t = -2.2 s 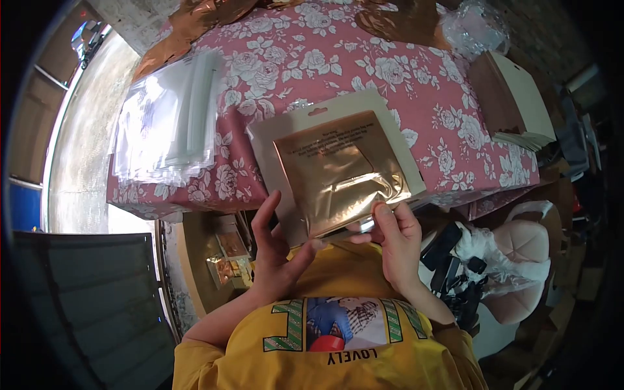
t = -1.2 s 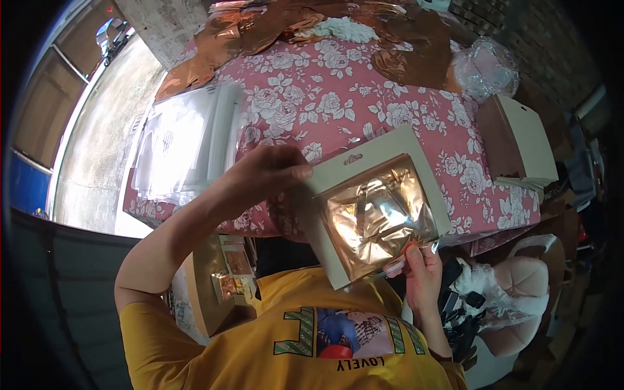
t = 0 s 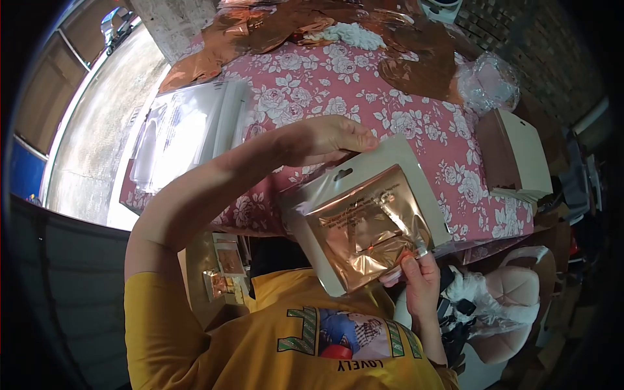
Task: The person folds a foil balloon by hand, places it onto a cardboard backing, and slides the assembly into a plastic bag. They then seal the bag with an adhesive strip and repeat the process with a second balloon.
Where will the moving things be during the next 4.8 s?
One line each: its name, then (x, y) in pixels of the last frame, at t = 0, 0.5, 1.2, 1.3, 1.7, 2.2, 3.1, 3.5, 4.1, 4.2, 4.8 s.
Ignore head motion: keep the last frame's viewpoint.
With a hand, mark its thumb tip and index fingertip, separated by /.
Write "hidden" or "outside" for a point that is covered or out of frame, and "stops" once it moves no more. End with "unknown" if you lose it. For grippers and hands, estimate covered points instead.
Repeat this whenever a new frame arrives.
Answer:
clear bag with copper foil balloon on cardboard backing: (367, 216) (367, 215) (349, 204) (349, 203) (347, 199) (349, 186) (351, 173) (348, 172) (347, 171) (348, 171) (343, 174)
left hand: (382, 139)/(378, 157) (367, 127)/(367, 137) (325, 262)/(321, 207) (328, 266)/(320, 208) (329, 265)/(334, 216) (319, 241)/(328, 194) (333, 225)/(344, 173) (333, 217)/(340, 180) (341, 216)/(344, 176) stops
right hand: (407, 258)/(400, 254) (408, 252)/(401, 254) (386, 248)/(377, 246) (384, 250)/(376, 246) (378, 248)/(374, 254) (367, 267)/(358, 258) (403, 226)/(405, 212) (392, 233)/(395, 221) (345, 255)/(354, 226) (342, 255)/(357, 216) (342, 258)/(353, 212)

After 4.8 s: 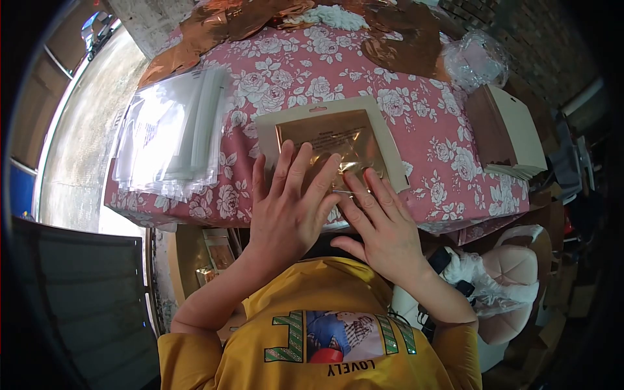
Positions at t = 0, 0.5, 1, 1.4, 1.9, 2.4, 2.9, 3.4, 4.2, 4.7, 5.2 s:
left hand: (326, 196)/(333, 159) (336, 203)/(335, 159) (335, 211)/(342, 169) (334, 211)/(341, 169) (339, 212)/(343, 168) (339, 212)/(341, 168) (334, 205)/(342, 161) (333, 198)/(337, 161) (342, 215)/(341, 165) (345, 219)/(342, 165) (324, 197)/(343, 169)
right hand: (334, 245)/(342, 194) (333, 244)/(341, 191) (456, 182)/(464, 162) (464, 66)/(473, 70) (460, 71)/(465, 74) (462, 56)/(460, 53) (507, 63)/(505, 58) (415, 242)/(422, 237) (391, 217)/(399, 206) (377, 227)/(387, 200) (393, 229)/(396, 212)

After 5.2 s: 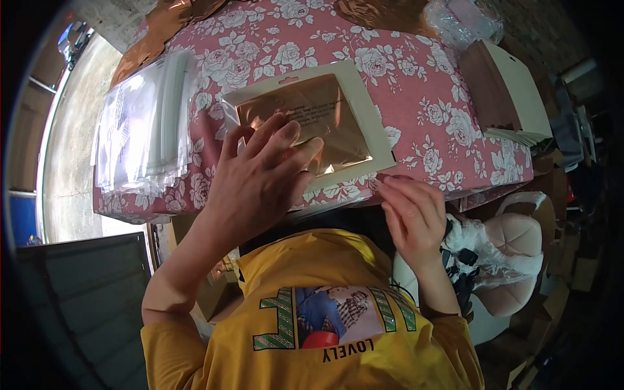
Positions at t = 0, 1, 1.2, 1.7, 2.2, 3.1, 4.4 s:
left hand: (298, 175)/(317, 141) (309, 183)/(325, 150) (311, 189)/(327, 149) (302, 226)/(326, 150) (286, 228)/(326, 151) (288, 231)/(327, 150) (294, 222)/(326, 143)
right hand: (382, 205)/(383, 187) (352, 210)/(342, 197) (363, 206)/(354, 195) (381, 218)/(389, 202) (365, 207)/(353, 196) (350, 208)/(335, 207) (343, 212)/(332, 198)

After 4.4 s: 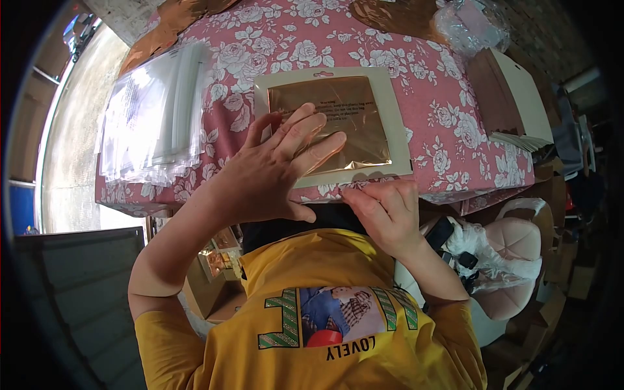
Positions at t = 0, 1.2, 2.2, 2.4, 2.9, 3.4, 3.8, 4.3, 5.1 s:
clear bag with copper foil balloon on cardboard backing: (330, 125) (328, 124) (344, 128) (343, 128) (341, 126) (337, 125) (333, 127) (332, 127) (327, 124)
left hand: (306, 216)/(343, 139) (307, 217)/(342, 138) (318, 232)/(342, 140) (317, 233)/(340, 141) (323, 234)/(342, 139) (317, 229)/(330, 152) (303, 200)/(331, 151) (284, 183)/(318, 133) (278, 196)/(311, 164)
right hand: (356, 208)/(347, 193) (355, 206)/(352, 209) (366, 206)/(369, 202) (396, 193)/(398, 186) (422, 180)/(414, 174) (387, 211)/(391, 201) (378, 244)/(379, 233) (334, 229)/(322, 210) (390, 190)/(400, 160)

